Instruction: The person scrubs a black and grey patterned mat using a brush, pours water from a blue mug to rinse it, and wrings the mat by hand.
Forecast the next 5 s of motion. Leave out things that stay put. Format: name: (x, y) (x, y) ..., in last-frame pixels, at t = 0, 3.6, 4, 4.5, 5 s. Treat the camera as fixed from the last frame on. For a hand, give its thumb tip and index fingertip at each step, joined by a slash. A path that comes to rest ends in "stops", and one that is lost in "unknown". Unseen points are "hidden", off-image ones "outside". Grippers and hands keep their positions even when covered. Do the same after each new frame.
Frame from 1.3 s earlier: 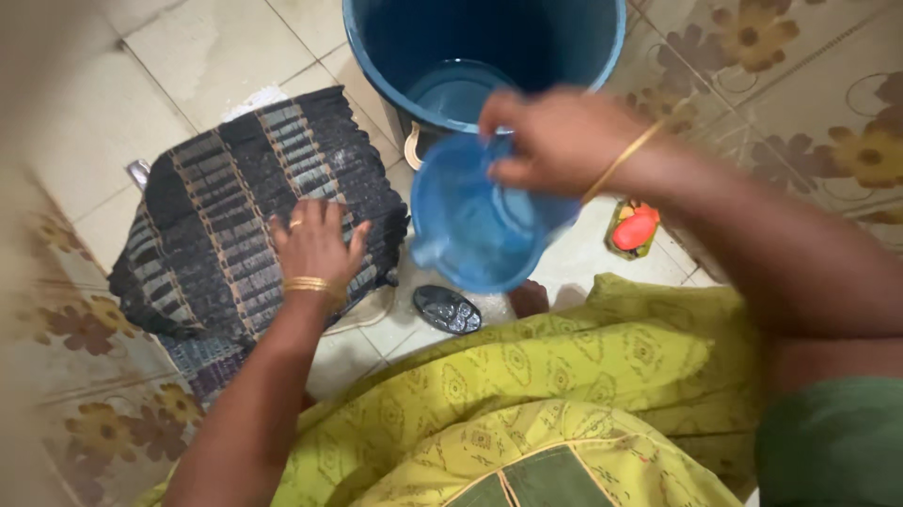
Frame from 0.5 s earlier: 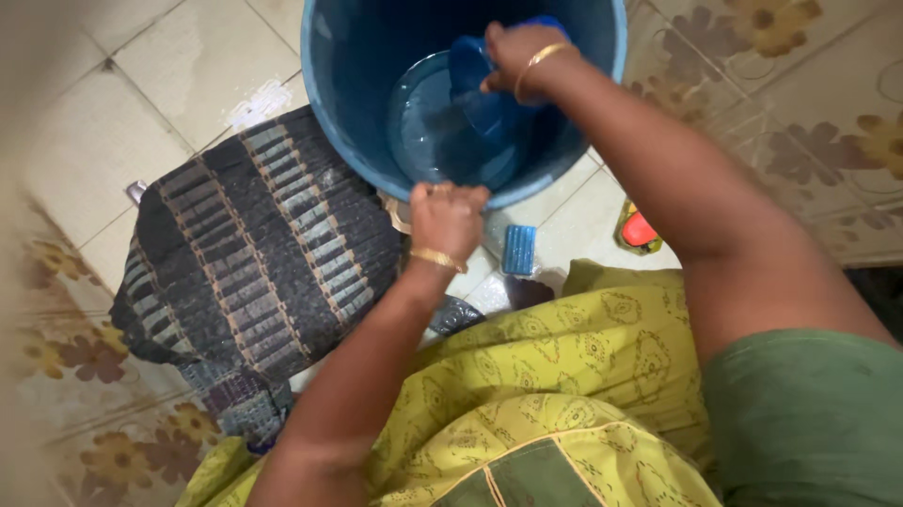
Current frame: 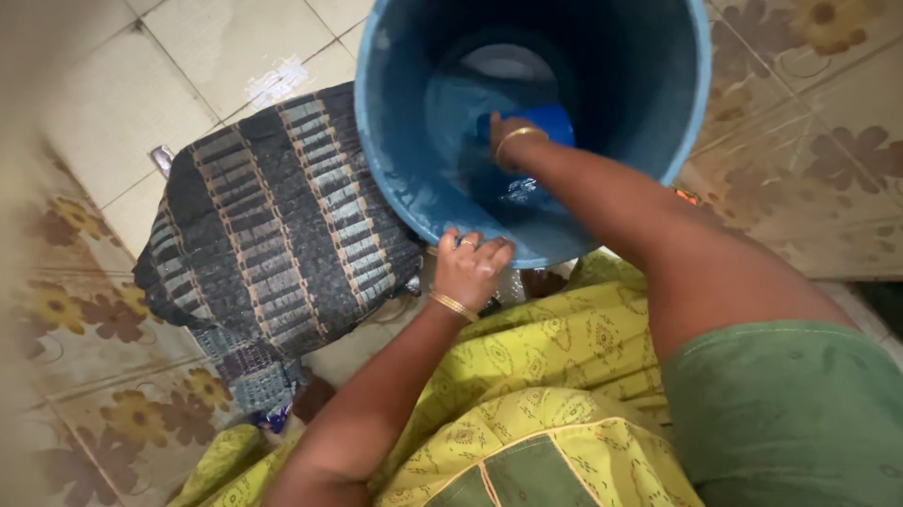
blue plastic mug: (533, 130) hidden outside outside outside
large blue bucket: (529, 115) (489, 130) stops
black and grey patterned mat: (275, 225) (275, 225) (286, 259) (306, 275) (290, 258)
left hand: (499, 255)/(509, 245) (298, 277)/(272, 244) (218, 333)/(222, 297) (188, 335)/(200, 302) (212, 332)/(214, 322)

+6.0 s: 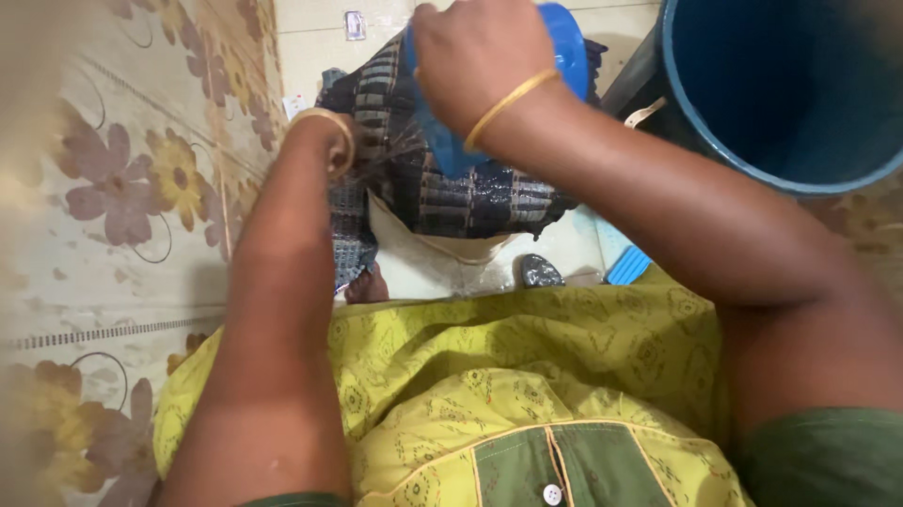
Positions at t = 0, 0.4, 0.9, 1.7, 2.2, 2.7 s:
blue plastic mug: (494, 87) (559, 97) (658, 228) (598, 221) stops
black and grey patterned mat: (459, 148) (454, 126) (459, 114) stops
left hand: (340, 159)/(344, 160) (337, 149)/(333, 150) (495, 159)/(491, 109) (499, 176)/(490, 121) (501, 167)/(496, 117) (444, 113)/(435, 71)
right hand: (428, 60)/(445, 40) (515, 45)/(536, 32) (692, 181)/(692, 164) (624, 208)/(620, 195) (594, 202)/(592, 204) (446, 182)/(456, 130)

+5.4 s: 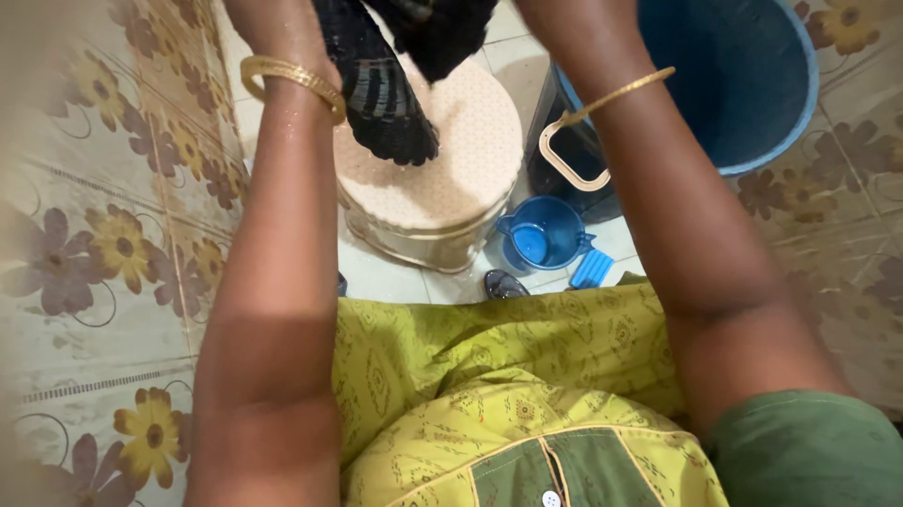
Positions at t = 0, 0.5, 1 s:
black and grey patterned mat: (395, 59) (408, 70) (430, 63)
right hand: (447, 19)/(450, 11) (400, 94)/outside outside

